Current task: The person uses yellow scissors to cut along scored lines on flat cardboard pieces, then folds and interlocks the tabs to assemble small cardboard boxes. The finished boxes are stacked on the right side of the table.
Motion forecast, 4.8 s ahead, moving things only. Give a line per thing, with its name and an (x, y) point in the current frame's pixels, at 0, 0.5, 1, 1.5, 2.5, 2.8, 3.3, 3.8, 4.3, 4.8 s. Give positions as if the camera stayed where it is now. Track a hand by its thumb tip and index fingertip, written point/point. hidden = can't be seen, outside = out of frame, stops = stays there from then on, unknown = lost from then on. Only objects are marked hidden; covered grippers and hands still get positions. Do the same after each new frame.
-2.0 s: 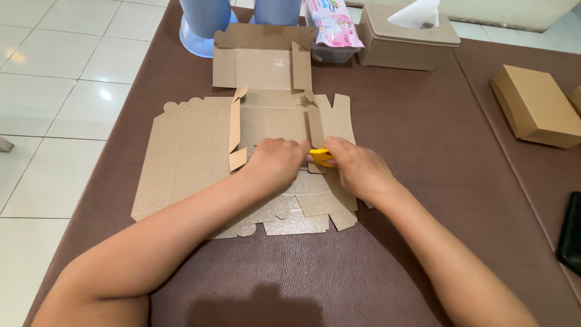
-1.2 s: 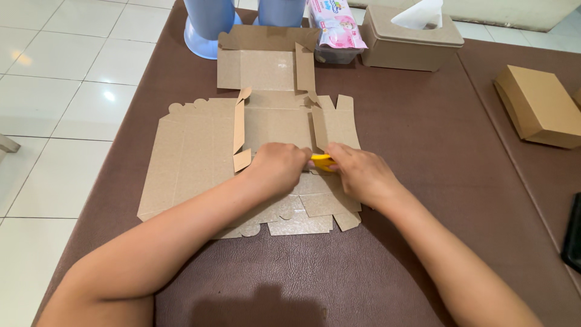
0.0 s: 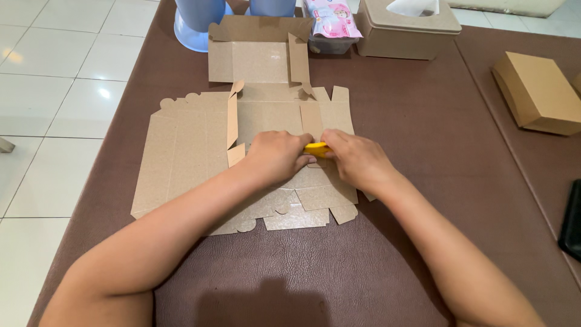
left hand: (315, 161)/(305, 146) (315, 160)/(303, 144) (312, 156)/(295, 150) (315, 155)/(297, 150) (310, 161)/(296, 156) (314, 157)/(296, 153) (312, 157)/(296, 153) (313, 157)/(296, 152) (307, 163)/(296, 158) (305, 164)/(298, 159)

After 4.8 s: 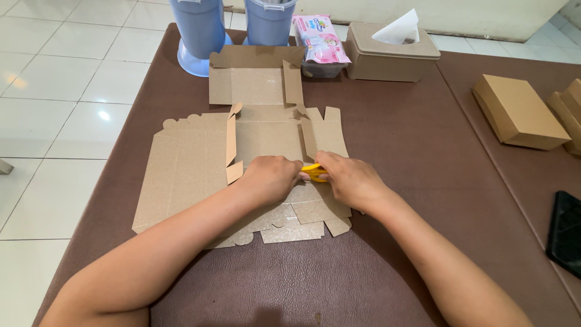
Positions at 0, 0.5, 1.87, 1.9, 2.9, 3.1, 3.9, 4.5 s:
yellow-handled scissors: (310, 171) (307, 166) (309, 163) (309, 165) (315, 176) (325, 163) (343, 132) (343, 149)
left hand: (300, 177)/(293, 174) (307, 171)/(291, 168) (306, 170)/(291, 166) (305, 172)/(291, 167) (303, 184)/(291, 177) (307, 167)/(304, 134) (302, 170)/(300, 142) (301, 172)/(285, 133)
right hand: (329, 173)/(324, 165) (328, 166)/(324, 156) (328, 166)/(321, 152) (328, 168)/(321, 152) (325, 182)/(320, 169) (328, 169)/(328, 158) (351, 142)/(359, 132) (346, 149)/(343, 136)

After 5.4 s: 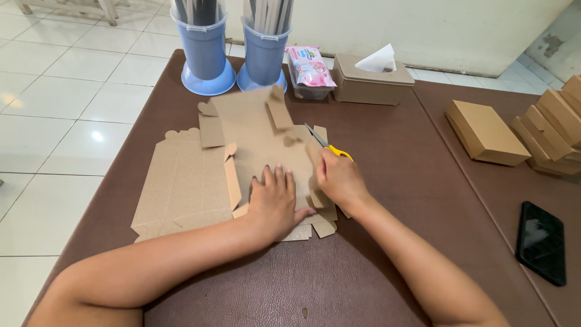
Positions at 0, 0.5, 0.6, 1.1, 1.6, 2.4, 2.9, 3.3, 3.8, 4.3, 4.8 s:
foldable brown cardboard box: (263, 153) (274, 106) (279, 99) (261, 122) (241, 149) (240, 148) (240, 149) (236, 147) (237, 145) (243, 131) (288, 125)
left hand: (311, 213)/(287, 170) (284, 169)/(286, 131) (284, 163)/(288, 125) (293, 180)/(288, 155) (291, 164)/(290, 149) (294, 164)/(292, 155) (294, 166)/(293, 157) (290, 161)/(291, 155) (293, 162)/(295, 156) (299, 157)/(298, 151) (305, 164)/(294, 153)
right hand: (320, 160)/(323, 161) (318, 156)/(322, 150) (316, 157)/(322, 152) (312, 163)/(320, 152) (315, 161)/(311, 158) (310, 165)/(309, 163) (309, 166)/(309, 163) (306, 165)/(307, 158) (306, 163)/(307, 159) (311, 165)/(306, 153) (315, 154)/(321, 136)

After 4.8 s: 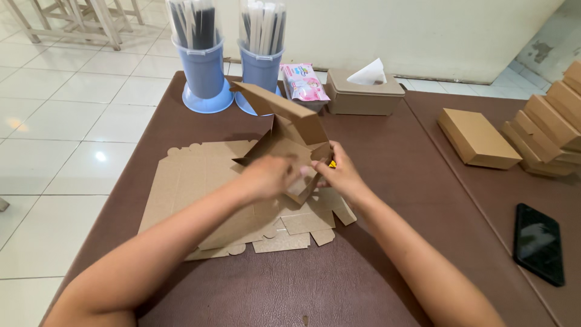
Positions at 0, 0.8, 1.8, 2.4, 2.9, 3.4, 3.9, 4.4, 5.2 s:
foldable brown cardboard box: (287, 136) (292, 100) (291, 89) (289, 91) (287, 88) (288, 93) (286, 96) (252, 138) (252, 141)
left hand: (305, 173)/(293, 162) (310, 80)/(309, 71) (309, 80)/(310, 79) (305, 83)/(307, 91) (309, 74)/(308, 78) (306, 75)/(309, 64) (283, 93)/(282, 69) (277, 108)/(275, 103) (283, 107)/(280, 111)
right hand: (314, 163)/(319, 146) (343, 104)/(339, 87) (318, 87)/(324, 87) (315, 84)/(326, 86) (320, 77)/(329, 80) (319, 78)/(322, 78) (325, 80)/(332, 51) (288, 118)/(288, 88) (292, 114)/(288, 97)

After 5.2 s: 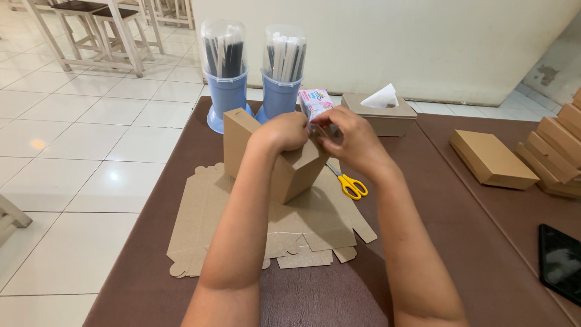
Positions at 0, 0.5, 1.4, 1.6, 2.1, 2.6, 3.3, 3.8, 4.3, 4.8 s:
foldable brown cardboard box: (280, 162) (287, 160) (285, 160) (285, 159) (340, 117) (364, 109) (344, 117) (311, 139) (305, 142) (297, 128)
left hand: (307, 130)/(303, 134) (307, 127)/(303, 129) (313, 125)/(310, 125) (314, 125)/(312, 123) (352, 128)/(356, 107) (370, 168)/(376, 164) (357, 118)/(350, 109) (303, 100)/(308, 109) (328, 103)/(325, 112) (318, 115)/(318, 114)
right hand: (319, 138)/(316, 122) (324, 136)/(319, 131) (326, 140)/(325, 136) (323, 141)/(334, 128) (404, 91)/(409, 85) (409, 113)/(438, 77) (409, 108)/(407, 95) (373, 126)/(350, 118) (355, 120)/(359, 115) (336, 133)/(336, 114)

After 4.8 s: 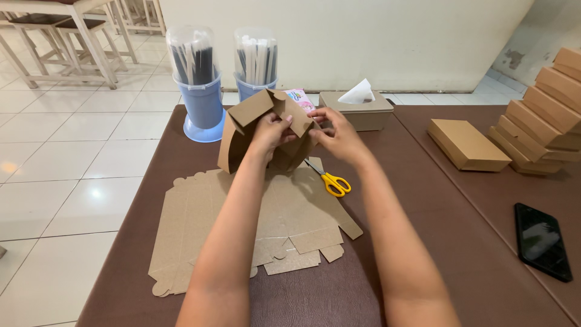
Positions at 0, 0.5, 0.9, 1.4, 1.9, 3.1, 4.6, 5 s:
foldable brown cardboard box: (271, 130) (277, 118) (279, 123) (279, 124) (279, 123) (269, 139) (272, 139) (285, 139)
left hand: (291, 115)/(292, 114) (302, 123)/(300, 123) (302, 121)/(304, 132) (302, 121)/(303, 132) (296, 113)/(301, 116) (290, 125)/(284, 132) (295, 125)/(295, 122) (328, 143)/(327, 143)
right hand: (309, 132)/(307, 113) (309, 128)/(320, 126) (309, 126)/(319, 126) (310, 127)/(322, 125) (308, 124)/(311, 118) (304, 123)/(300, 118) (309, 133)/(307, 127) (322, 121)/(330, 98)

